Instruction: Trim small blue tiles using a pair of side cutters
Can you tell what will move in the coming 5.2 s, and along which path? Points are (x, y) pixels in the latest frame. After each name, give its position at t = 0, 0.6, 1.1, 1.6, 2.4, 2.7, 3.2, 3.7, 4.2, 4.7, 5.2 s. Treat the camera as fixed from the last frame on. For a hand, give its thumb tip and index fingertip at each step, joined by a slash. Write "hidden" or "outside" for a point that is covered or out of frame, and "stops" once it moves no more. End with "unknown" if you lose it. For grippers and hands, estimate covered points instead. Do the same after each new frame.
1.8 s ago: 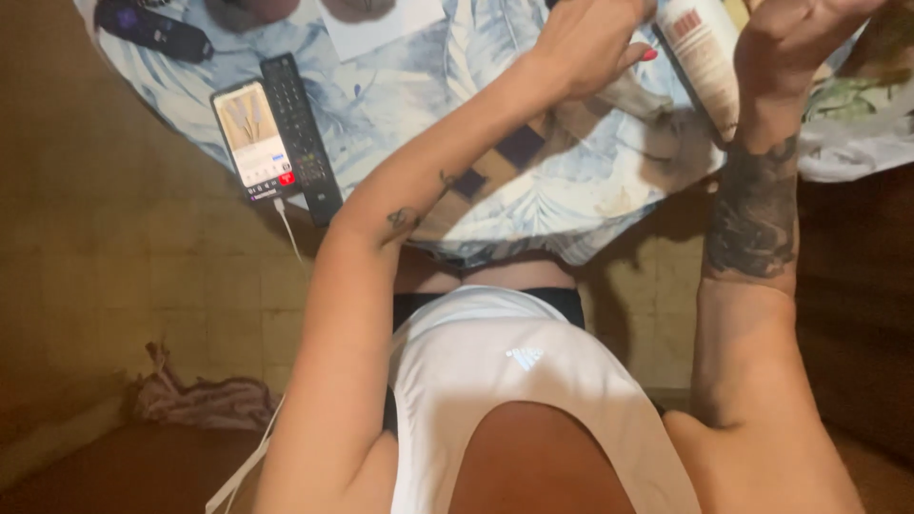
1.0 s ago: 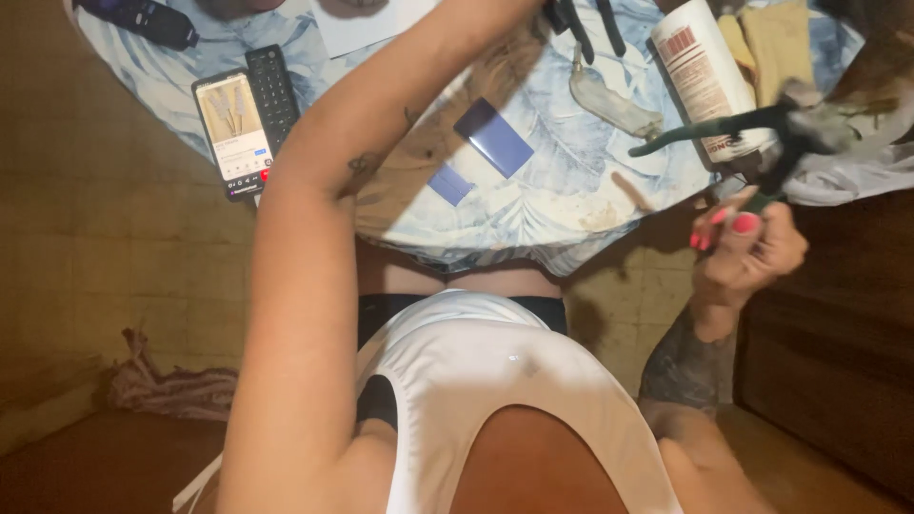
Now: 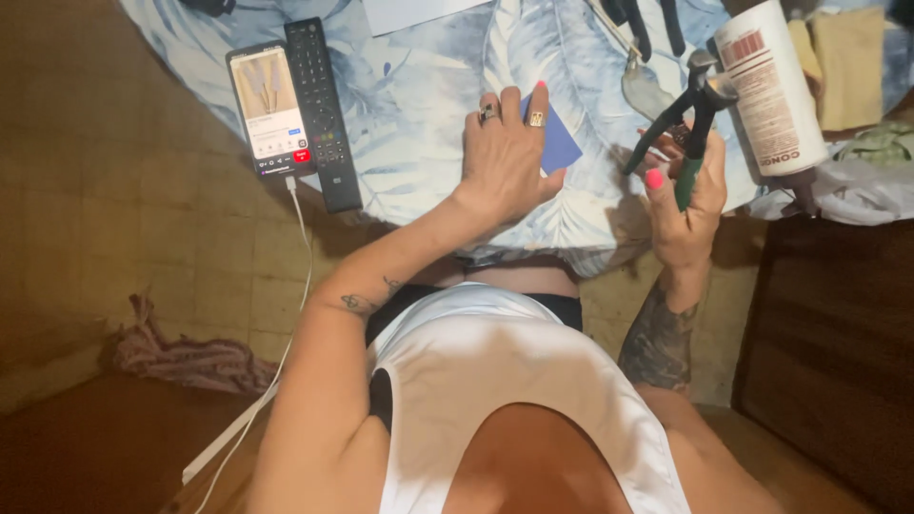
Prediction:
green-handled side cutters: (690, 121) (708, 131) (701, 108) (691, 100) (661, 124) (639, 117) (599, 146) (601, 148) (595, 155) stops
small blue tile strip: (505, 175) (505, 175) (487, 170) (492, 169) (492, 145) (502, 142) (506, 139) (513, 144) (513, 144) (512, 146) (506, 146)
left hand: (565, 168)/(539, 78) (529, 94)/(523, 42) (478, 178)/(480, 154) (472, 172)/(495, 160) (490, 152)/(497, 133) (502, 147)/(493, 123) (505, 146)/(494, 126) (511, 150)/(498, 128) stops
right hand: (658, 171)/(663, 149) (667, 164)/(689, 132) (657, 143)/(665, 116) (651, 139)/(661, 116) (621, 153)/(628, 122) (622, 146)/(625, 139) (621, 176)/(624, 146) (624, 174)/(624, 150) stops

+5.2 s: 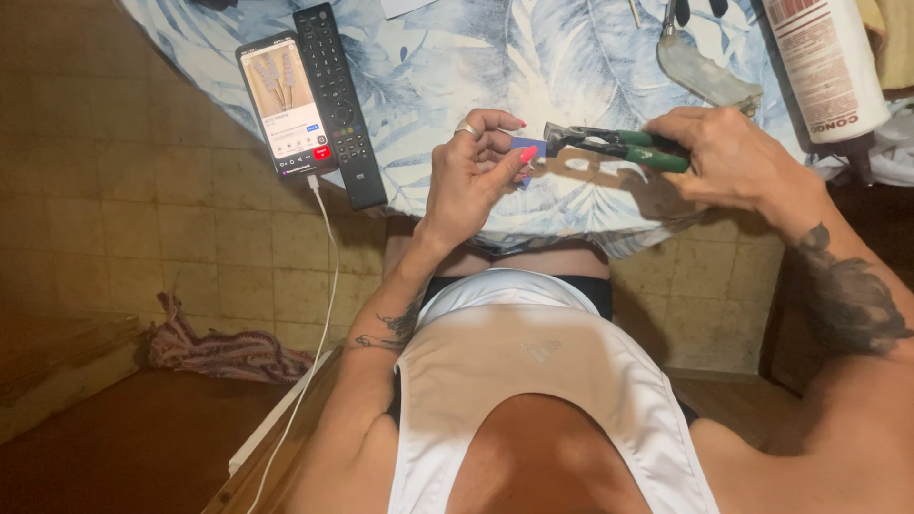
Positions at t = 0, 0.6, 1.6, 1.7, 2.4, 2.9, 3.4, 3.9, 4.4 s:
green-handled side cutters: (614, 144) (612, 137) (607, 133) (607, 134) (605, 135) (607, 132) (613, 120) (662, 128) outside
small blue tile strip: (530, 147) (532, 140) (531, 139) (531, 141) (529, 141) (531, 135) (526, 133) (563, 105) outside
left hand: (532, 149)/(519, 131) (521, 142)/(525, 128) (529, 142)/(529, 128) (529, 142)/(529, 128) (526, 144)/(526, 129) (518, 139)/(522, 130) (516, 135)/(523, 126) (553, 104)/(567, 91) outside
right hand: (648, 165)/(647, 140) (648, 156)/(652, 146) (636, 156)/(639, 132) (640, 155)/(637, 131) (627, 159)/(639, 136) (638, 156)/(644, 133) (647, 142)/(648, 128) (666, 148)/(664, 132) outside

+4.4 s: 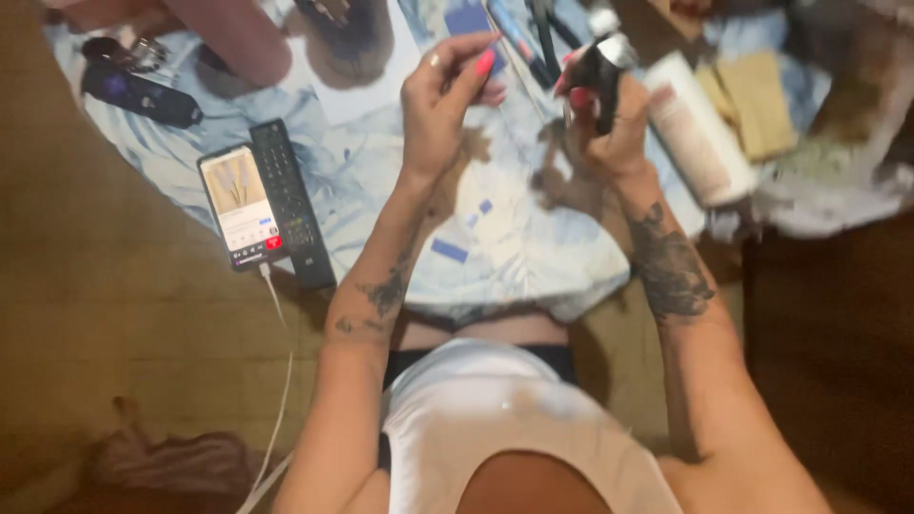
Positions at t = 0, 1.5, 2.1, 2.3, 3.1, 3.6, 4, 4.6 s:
green-handled side cutters: (600, 69) (510, 94) (513, 96) (510, 96) (514, 97) (516, 95) (512, 85) (509, 89)
small blue tile strip: (496, 61) (451, 62) (455, 68) (457, 68) (457, 71) (455, 70) (437, 51) (449, 61)
left hand: (483, 56)/(490, 35) (441, 65)/(446, 33) (445, 67)/(452, 43) (445, 66)/(453, 46) (444, 64)/(451, 45) (444, 66)/(443, 38) (430, 53)/(430, 41) (440, 60)/(429, 38)
right hand: (581, 90)/(565, 70) (512, 114)/(520, 79) (515, 115)/(521, 95) (519, 116)/(519, 88) (515, 117)/(524, 96) (513, 116)/(526, 99) (514, 111)/(528, 91) (523, 112)/(527, 88)

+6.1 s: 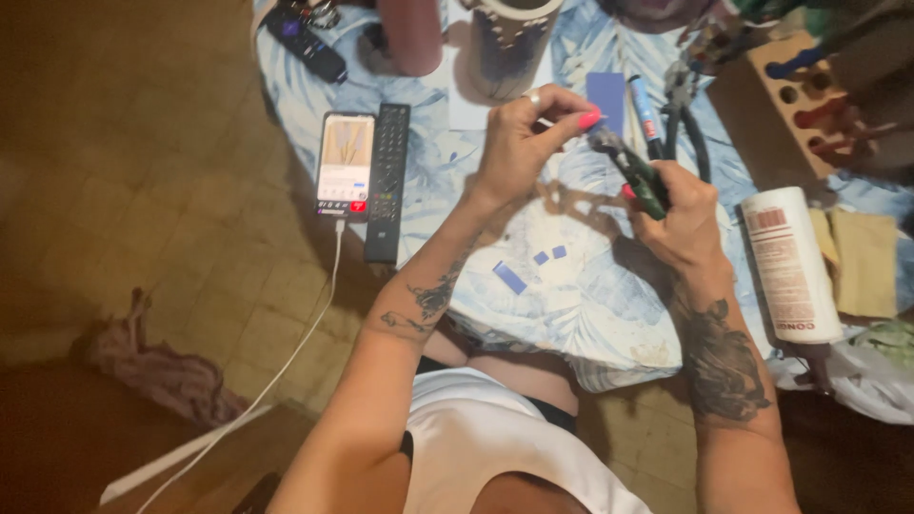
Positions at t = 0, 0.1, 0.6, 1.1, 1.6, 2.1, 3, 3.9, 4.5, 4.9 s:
green-handled side cutters: (627, 167) (633, 169) (650, 169) (659, 165) (625, 175) stops
small blue tile strip: (598, 120) (598, 119) (602, 112) (602, 95) (587, 117) (609, 139) (602, 140) (603, 146) (596, 145) (595, 145)
left hand: (594, 119)/(594, 114) (594, 117)/(593, 112) (587, 114)/(591, 105) (586, 100)/(594, 83) (581, 99)/(569, 118) (607, 127)/(572, 152) (600, 129)/(560, 154) (601, 132)/(570, 155) (595, 133)/(549, 155) (594, 131)/(556, 157)
right hand: (630, 191)/(641, 176) (628, 188)/(639, 174) (635, 188)/(648, 171) (635, 188)/(645, 161) (632, 196)/(637, 177) (638, 199)/(648, 184) (639, 197)/(648, 198) (642, 200)/(657, 213) (639, 204)/(639, 179) (634, 203)/(638, 175)

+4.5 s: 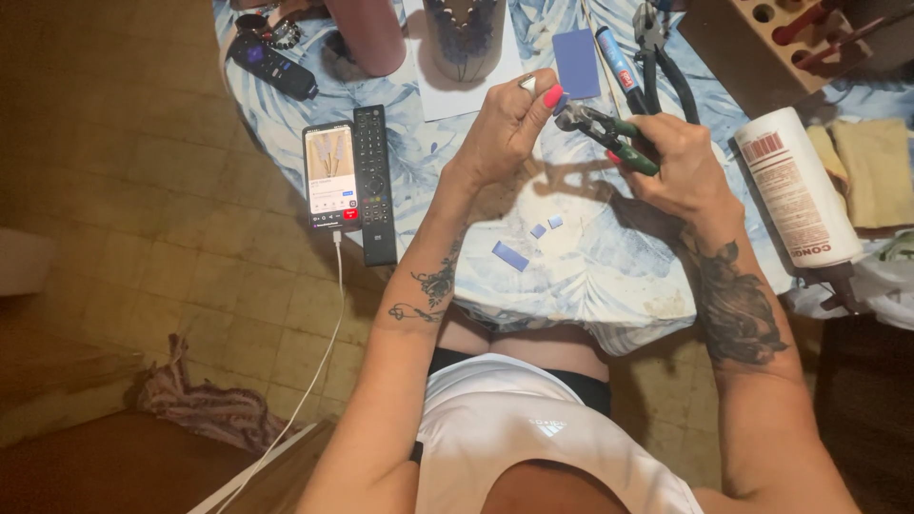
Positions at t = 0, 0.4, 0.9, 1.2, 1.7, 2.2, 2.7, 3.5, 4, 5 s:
right hand: (624, 155)/(620, 130) (619, 155)/(618, 126) (619, 151)/(622, 132) (625, 155)/(635, 150) (615, 152)/(623, 131) (621, 158)/(625, 130) (618, 160)/(620, 129) (615, 159)/(626, 142) (616, 162)/(624, 138) (637, 156)/(637, 147)

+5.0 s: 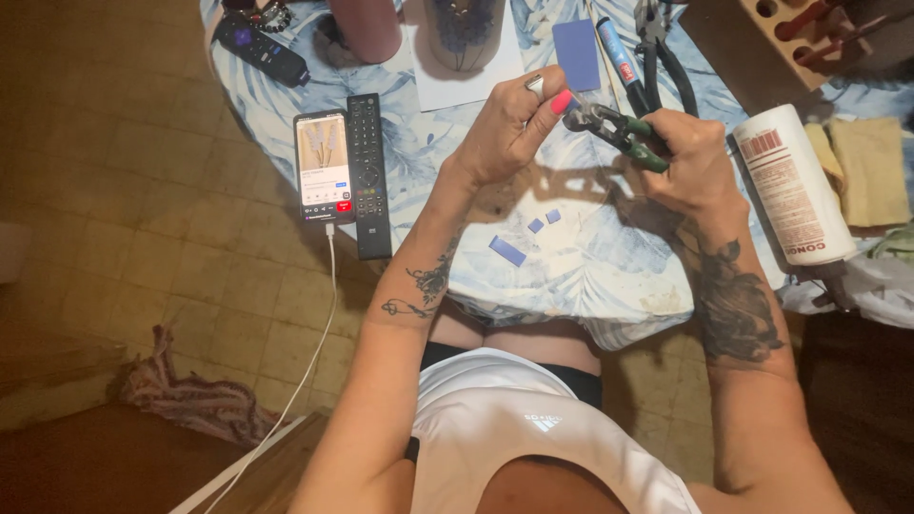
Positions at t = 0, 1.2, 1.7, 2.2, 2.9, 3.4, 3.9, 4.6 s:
green-handled side cutters: (614, 131) (617, 137) (612, 145) (610, 150) (610, 151) (619, 135) stops
small blue tile strip: (570, 106) (573, 110) (566, 123) (561, 131) (562, 135) (574, 109) (575, 113) (566, 121)
left hand: (567, 95)/(522, 128) (568, 98)/(539, 126) (564, 112)/(532, 128) (564, 121)/(521, 134) (564, 124)/(523, 135) (570, 97)/(545, 123) (571, 101)/(542, 124) (563, 109)/(540, 127)
right hand: (640, 151)/(640, 142) (640, 154)/(639, 149) (624, 166)/(625, 133) (617, 169)/(627, 149) (618, 168)/(624, 153) (626, 160)/(636, 138) (625, 159)/(638, 144) (620, 162)/(629, 139)

